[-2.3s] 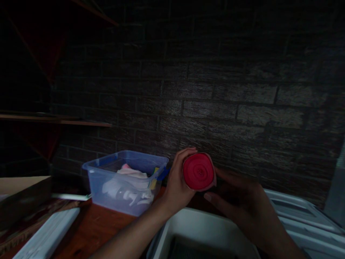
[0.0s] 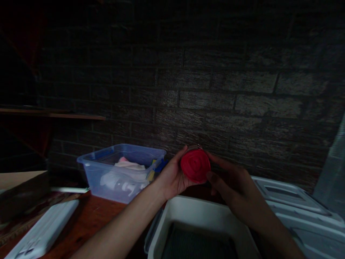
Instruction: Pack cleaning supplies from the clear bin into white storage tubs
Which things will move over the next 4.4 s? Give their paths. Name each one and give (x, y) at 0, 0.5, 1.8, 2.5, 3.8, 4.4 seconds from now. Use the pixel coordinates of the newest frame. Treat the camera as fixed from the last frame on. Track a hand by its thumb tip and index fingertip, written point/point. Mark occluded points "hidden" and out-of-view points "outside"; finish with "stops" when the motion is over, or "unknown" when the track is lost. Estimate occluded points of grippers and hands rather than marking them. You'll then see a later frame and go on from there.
red roll of trash bags with label: (195, 165) (195, 164) (203, 160) (198, 159) (213, 177) (205, 171)
left hand: (188, 149)/(203, 154) (185, 147)/(201, 153) (191, 149)/(199, 149) (200, 159)/(187, 142) (206, 187)/(216, 160) (194, 160)/(208, 166)

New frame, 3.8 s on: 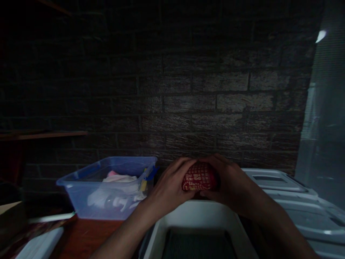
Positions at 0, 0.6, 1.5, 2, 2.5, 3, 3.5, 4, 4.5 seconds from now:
red roll of trash bags with label: (200, 177) (192, 172) (193, 195) (204, 223) (203, 232) (200, 229) (206, 225) stops
left hand: (195, 187)/(201, 160) (181, 163)/(196, 166) (192, 215)/(196, 188) (200, 242)/(207, 215) (193, 242)/(204, 225) (187, 239)/(192, 231) (193, 234)/(204, 220) (192, 234)/(205, 219) (196, 238)/(203, 222)
right hand: (203, 190)/(197, 162) (212, 180)/(204, 145) (201, 219)/(200, 196) (208, 249)/(200, 209) (216, 241)/(203, 228) (213, 241)/(208, 227) (217, 234)/(213, 224) (222, 230)/(213, 222) (220, 237)/(216, 227)

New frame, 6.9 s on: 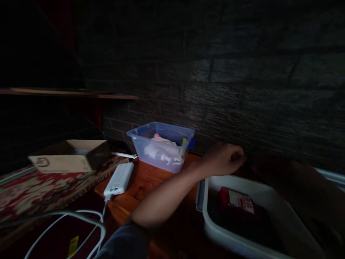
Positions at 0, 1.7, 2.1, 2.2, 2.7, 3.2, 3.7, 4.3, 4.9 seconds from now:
yellow and green sponge: (184, 145) (207, 122) (252, 141) (257, 145) (270, 151) (265, 150) (267, 156) (267, 148) (270, 146)
left hand: (244, 158)/(244, 163) (181, 124)/(181, 122) (247, 127)/(248, 137) (253, 130)/(249, 132) (271, 164)/(262, 123) (258, 157)/(262, 135) (260, 170)/(272, 146) (255, 139)/(249, 123) (261, 146)/(259, 128)
right hand: (258, 164)/(248, 163) (211, 119)/(216, 111) (273, 152)/(264, 136) (278, 158)/(269, 141) (274, 167)/(284, 133) (286, 165)/(278, 141) (285, 166)/(279, 145) (301, 151)/(292, 129) (293, 161)/(282, 140)

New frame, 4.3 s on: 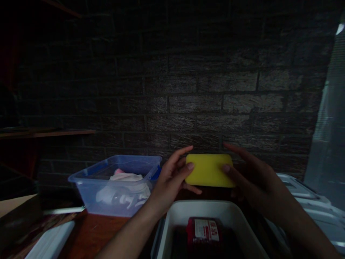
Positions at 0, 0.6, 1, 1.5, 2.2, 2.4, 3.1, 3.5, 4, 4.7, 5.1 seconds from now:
yellow and green sponge: (210, 170) (210, 167) (211, 167) (208, 164) (214, 163) (212, 163) (211, 170) (206, 173) (212, 186) (204, 175) (212, 170)
left hand: (194, 164)/(193, 150) (194, 172)/(197, 154) (198, 178)/(198, 154) (196, 174)/(189, 146) (200, 179)/(191, 145) (196, 172)/(189, 145) (201, 182)/(201, 164) (202, 182)/(204, 165) (213, 202)/(210, 177) (197, 170)/(193, 155) (199, 169)/(198, 159)
right hand: (225, 169)/(223, 149) (222, 179)/(218, 161) (223, 179)/(219, 158) (222, 182)/(220, 151) (229, 164)/(226, 148) (230, 163)/(225, 148) (221, 177)/(219, 163) (219, 183)/(213, 165) (225, 189)/(211, 180) (216, 183)/(211, 179) (222, 168)/(221, 156)

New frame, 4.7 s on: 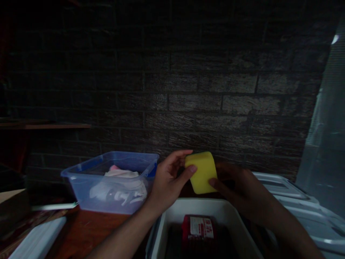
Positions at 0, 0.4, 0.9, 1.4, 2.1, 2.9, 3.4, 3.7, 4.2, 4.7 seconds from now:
yellow and green sponge: (202, 173) (210, 168) (212, 163) (200, 175) (206, 171) (207, 170) (206, 172) (205, 169) (203, 166) (204, 176)
left hand: (196, 168)/(192, 153) (197, 166)/(197, 157) (204, 177)/(197, 152) (204, 179)/(203, 165) (209, 182)/(209, 167) (207, 181)/(208, 166) (203, 178)/(203, 165) (192, 171)/(202, 163) (200, 171)/(195, 151) (191, 162)/(195, 168)
right hand: (213, 180)/(209, 177) (220, 166)/(219, 155) (219, 170)/(222, 154) (213, 187)/(208, 167) (215, 172)/(216, 151) (216, 171)/(216, 154) (213, 182)/(208, 167) (206, 188)/(206, 159) (215, 184)/(212, 153) (212, 175)/(210, 159)

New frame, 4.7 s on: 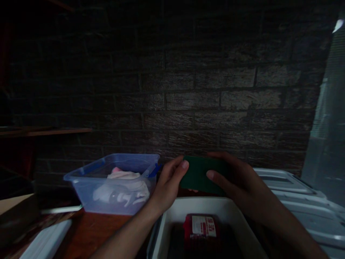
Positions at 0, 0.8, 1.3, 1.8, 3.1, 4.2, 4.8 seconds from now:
yellow and green sponge: (202, 175) (207, 176) (208, 175) (209, 172) (202, 173) (202, 181) (200, 182)
left hand: (188, 162)/(193, 167) (190, 161)/(202, 183) (192, 166)/(202, 162) (204, 189)/(199, 157) (200, 195)/(195, 155) (189, 163)/(200, 170) (188, 170)/(202, 168)
right hand: (210, 173)/(208, 157) (215, 164)/(211, 159) (217, 163)/(213, 159) (214, 166)/(213, 153) (203, 190)/(206, 157) (201, 197)/(194, 165) (196, 181)/(198, 165)

